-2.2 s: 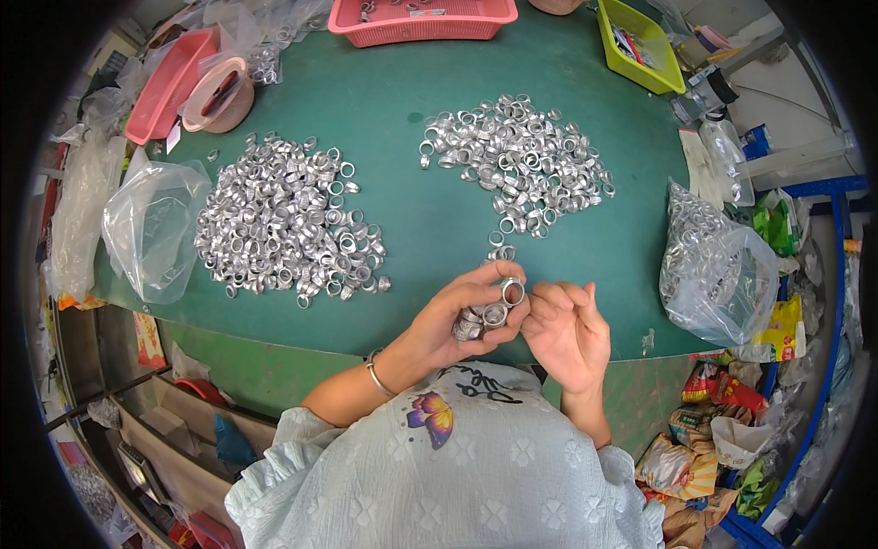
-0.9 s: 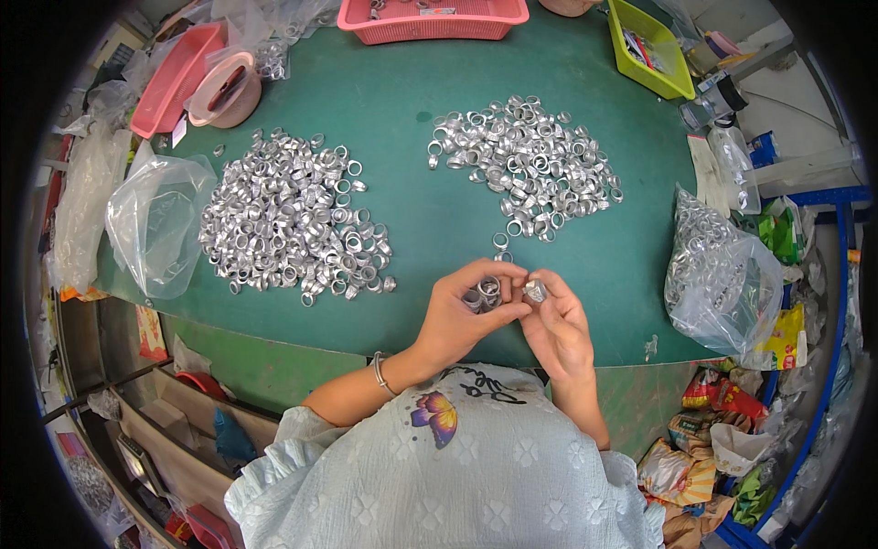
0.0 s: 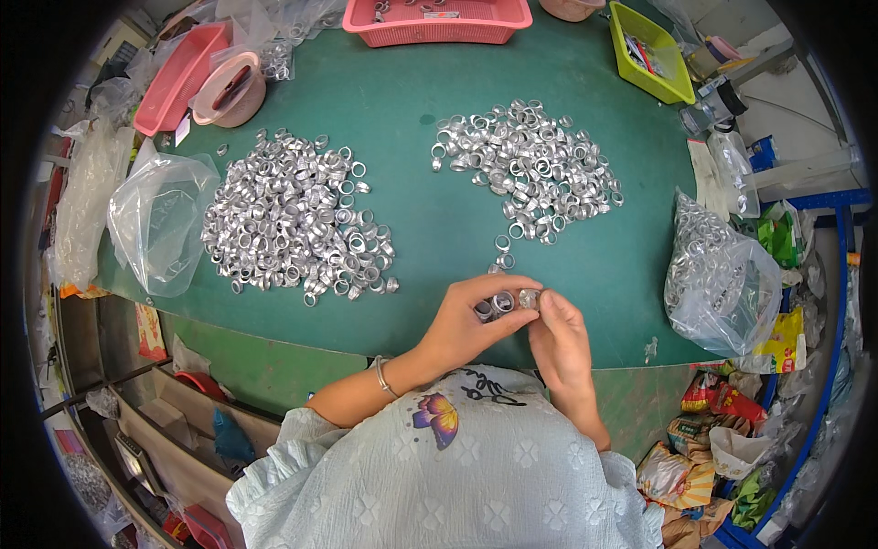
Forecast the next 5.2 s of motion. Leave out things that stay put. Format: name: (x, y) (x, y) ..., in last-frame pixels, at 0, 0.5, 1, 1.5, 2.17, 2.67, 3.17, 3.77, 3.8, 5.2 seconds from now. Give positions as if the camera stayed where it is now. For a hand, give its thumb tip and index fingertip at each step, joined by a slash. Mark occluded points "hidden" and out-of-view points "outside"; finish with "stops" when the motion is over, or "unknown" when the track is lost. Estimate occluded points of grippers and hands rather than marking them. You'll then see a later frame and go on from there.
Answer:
handful of silver rings: (492, 306) (453, 308) (477, 295) (484, 302) (459, 301) (470, 300) (475, 297) (444, 265) (424, 251) hidden
silver ring: (505, 262) (505, 262) (527, 288) hidden hidden hidden hidden hidden hidden hidden
silver ring: (495, 270) (495, 270) (495, 270) (508, 274) (526, 280) (535, 286) (520, 294) hidden hidden hidden
left hand: (533, 314)/(535, 289) (458, 273)/(482, 273) (513, 302)/(516, 285) (501, 287)/(509, 282) (477, 284)/(481, 281) (491, 290)/(498, 285) (503, 299)/(511, 287) (468, 269)/(468, 257) (454, 258)/(452, 245) (463, 155)/(459, 118)
right hand: (546, 296)/(524, 303) (512, 274)/(513, 250) (540, 296)/(520, 274) (508, 312)/(517, 277) (536, 284)/(521, 269) (552, 280)/(540, 292) (514, 309)/(528, 287) (516, 303)/(525, 276) (519, 301)/(526, 275) (554, 162)/(565, 132)

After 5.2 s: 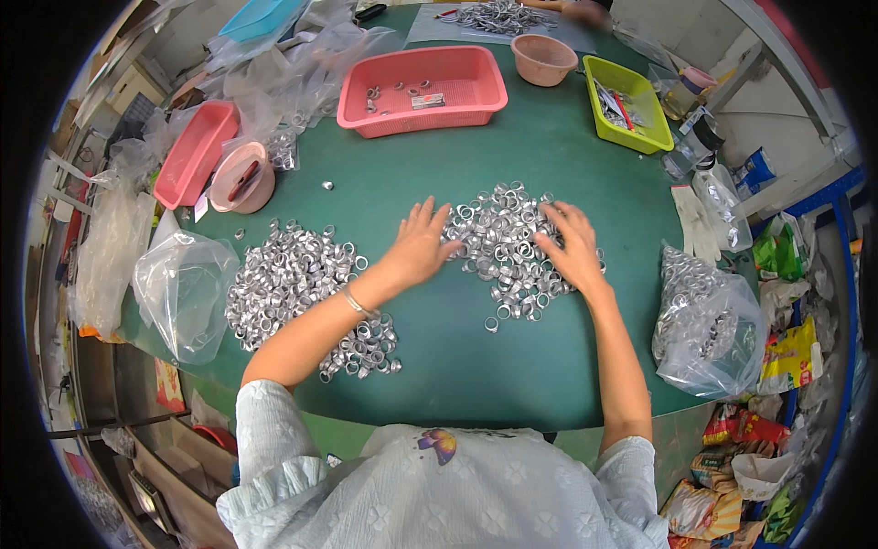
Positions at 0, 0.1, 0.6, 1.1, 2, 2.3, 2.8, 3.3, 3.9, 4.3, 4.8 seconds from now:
silver ring: (328, 185) (328, 185) (316, 171) hidden hidden hidden hidden hidden hidden hidden hidden
pile of silver rings: (510, 247) (507, 247) (503, 246) (507, 259) (504, 266) stops
silver ring: hidden hidden hidden hidden hidden (561, 347) (534, 397) (498, 377) (506, 384) (506, 391) (507, 399)
silver ring: hidden hidden hidden hidden hidden hidden hidden hidden (546, 383) (529, 391) (534, 403)
left hand: (453, 243)/(447, 208) (461, 242)/(451, 207) (325, 189)/(328, 185) (337, 240)/(332, 233) (485, 392)/(491, 372) (496, 402)/(503, 382) (525, 414)/(533, 383) (492, 379)/(503, 377) (527, 406)/(533, 373) (523, 396)/(532, 387) (528, 409)/(537, 394)
right hand: (536, 241)/(546, 209) (521, 251)/(532, 214) (523, 282)/(533, 242) (528, 333)/(531, 304) (567, 348)/(571, 341) (552, 346)/(560, 339) (549, 391)/(532, 400) (574, 373)/(576, 369) (557, 385)/(548, 381) (558, 387)/(555, 383) (588, 356)/(590, 350)

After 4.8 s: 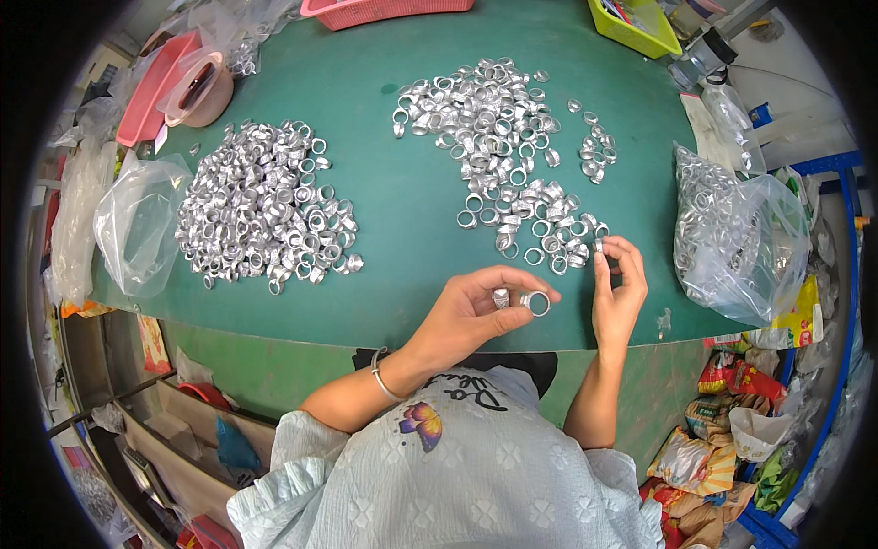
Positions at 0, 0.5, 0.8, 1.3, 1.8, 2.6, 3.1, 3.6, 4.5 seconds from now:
silver ring: (501, 298) (500, 314) (500, 319) (504, 320) (501, 320) (480, 324) (480, 328) (479, 330) hidden
silver ring: (538, 303) (540, 320) (538, 326) (540, 326) (539, 327) (534, 323) (536, 328) (531, 333) hidden
silver ring: (599, 246) (592, 295) (576, 311) (573, 324) (573, 327) (570, 322) (569, 321) (565, 319) hidden
left hand: (530, 312)/(541, 291) (538, 331)/(555, 305) (530, 332)/(557, 313) (535, 333)/(560, 314) (536, 336)/(559, 313) (526, 322)/(552, 312) (526, 332)/(556, 318) (526, 335)/(550, 334) (507, 291)/(528, 297)
right hand: (600, 255)/(602, 249) (585, 309)/(601, 274) (568, 329)/(580, 293) (564, 344)/(576, 306) (571, 345)/(578, 308) (580, 334)/(567, 299) (579, 333)/(568, 298) (575, 329)/(565, 299) (554, 304)/(562, 278)

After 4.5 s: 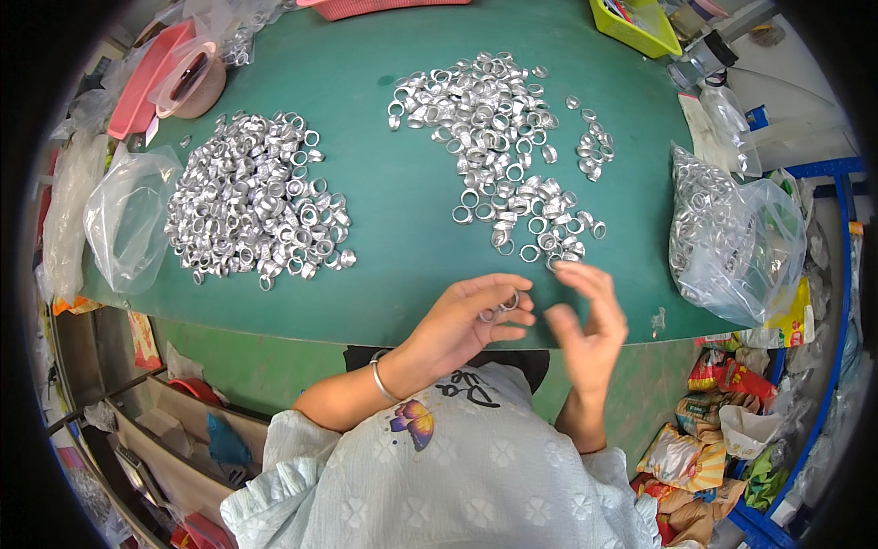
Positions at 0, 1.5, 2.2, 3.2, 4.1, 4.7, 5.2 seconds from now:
silver ring: hidden (580, 254) (580, 290) hidden hidden hidden hidden
silver ring: hidden hidden (570, 261) (578, 265) (514, 302) hidden hidden
silver ring: hidden (556, 263) (556, 263) (556, 263) (556, 263) (542, 303) (537, 292)
left hand: (504, 288)/(525, 295) (498, 260)/(521, 274) (528, 293)/(542, 281) (507, 292)/(527, 282) (504, 291)/(522, 294) (540, 312)/(549, 289) (529, 295)/(544, 307)
right hand: (552, 303)/(561, 277) (592, 259)/(594, 251) (580, 289)/(576, 284) (572, 279)/(578, 273) (553, 279)/(569, 258) (551, 308)/(536, 298) (571, 257)/(575, 241)

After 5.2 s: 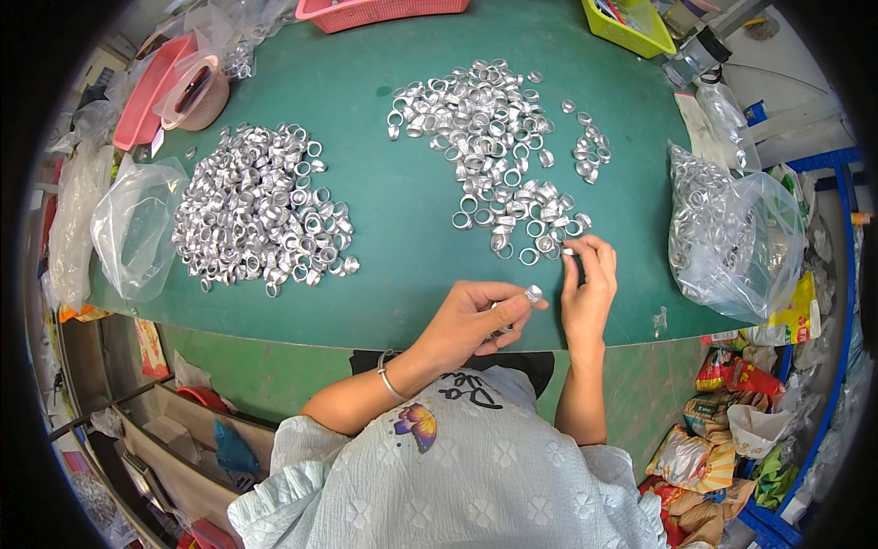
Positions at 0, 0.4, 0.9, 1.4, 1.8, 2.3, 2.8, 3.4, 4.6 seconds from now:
handful of silver rings: (499, 324) (491, 323) (491, 326) (500, 322) (494, 311) (490, 315) (482, 300) stops
silver ring: (568, 251) (568, 289) (560, 305) (532, 311) hidden hidden hidden hidden hidden
silver ring: hidden hidden hidden (573, 228) (573, 228) (575, 229) (557, 271) (542, 291) hidden
left hand: (525, 297)/(541, 309) (506, 272)/(539, 311) (506, 280)/(541, 311) (514, 280)/(545, 292) (511, 277)/(532, 276) (497, 273)/(520, 282) (498, 269)/(516, 273) (506, 284)/(522, 280) (506, 292)/(518, 285)
right hand: (569, 258)/(572, 243) (565, 285)/(559, 275) (551, 306)/(559, 287) (542, 315)/(541, 299) (592, 247)/(596, 224) (576, 239)/(582, 221) (554, 281)/(550, 255) (525, 305)/(536, 272) (556, 305)/(532, 281)

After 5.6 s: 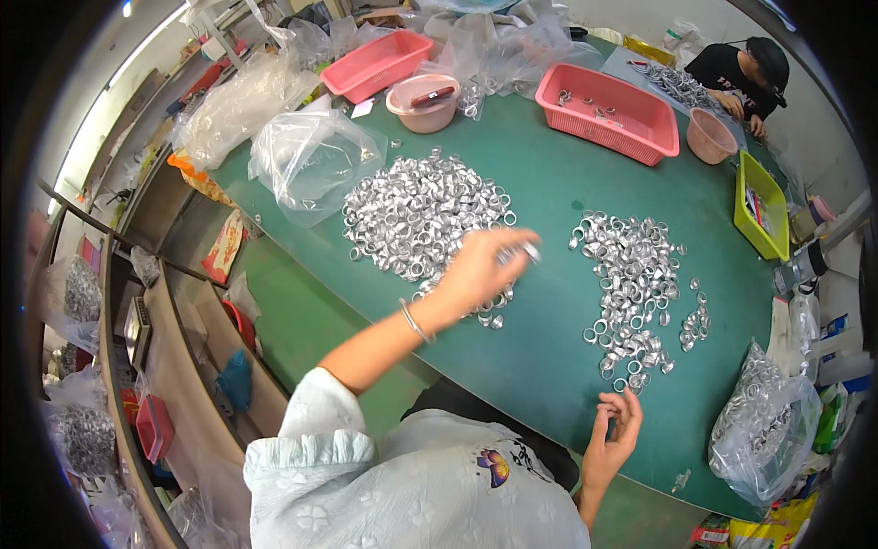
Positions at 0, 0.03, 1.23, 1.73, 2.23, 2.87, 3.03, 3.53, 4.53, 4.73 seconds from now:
handful of silver rings: (517, 254) (503, 236) hidden hidden hidden hidden hidden hidden hidden hidden
silver ring: hidden hidden hidden hidden hidden (646, 345) (628, 364) (607, 372) (582, 401) (584, 394)
silver ring: hidden hidden hidden hidden hidden (652, 355) (637, 375) (625, 400) (620, 407) (609, 401)
left hand: (526, 262)/(540, 250) (503, 233)/(517, 218) (549, 248)/(569, 205) (610, 288)/(609, 235) (610, 339)/(625, 287) (586, 383)/(610, 353) (598, 385)/(620, 352) (599, 388)/(614, 366) (603, 418)/(615, 405) (604, 415)/(618, 397)
right hand: (604, 411)/(624, 389) (603, 412)/(622, 389) (677, 335)/(705, 307) (621, 272)/(633, 241) (641, 311)/(647, 297) (654, 355)/(651, 344) (639, 377)/(630, 363) (622, 393)/(618, 380) (621, 401)/(629, 399) (615, 407)/(622, 398)

